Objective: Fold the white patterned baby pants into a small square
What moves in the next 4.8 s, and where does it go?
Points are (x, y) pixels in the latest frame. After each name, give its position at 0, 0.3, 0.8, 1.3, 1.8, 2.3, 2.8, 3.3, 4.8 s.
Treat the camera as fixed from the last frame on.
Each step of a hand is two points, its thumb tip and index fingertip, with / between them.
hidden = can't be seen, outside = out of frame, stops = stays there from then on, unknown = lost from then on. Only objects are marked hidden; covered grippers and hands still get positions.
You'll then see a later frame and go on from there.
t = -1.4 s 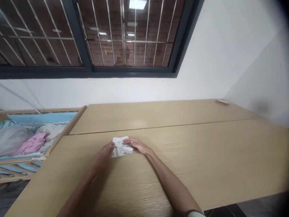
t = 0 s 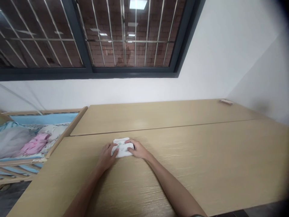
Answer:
white patterned baby pants: (122, 148) (122, 149) (122, 148) (122, 144) (121, 145) (122, 143) stops
left hand: (117, 149)/(117, 145) (117, 149)/(118, 145) (117, 150)/(116, 144) (122, 156)/(124, 149) (117, 147)/(116, 140) (120, 148)/(118, 139) (131, 159)/(126, 145) (121, 151)/(115, 140) (126, 155)/(125, 144)
right hand: (129, 149)/(125, 143) (128, 149)/(125, 144) (128, 148)/(125, 143) (130, 142)/(127, 138) (128, 142)/(126, 137) (129, 137)/(127, 133) (121, 146)/(120, 137) (130, 139)/(131, 133) (126, 142)/(128, 132)

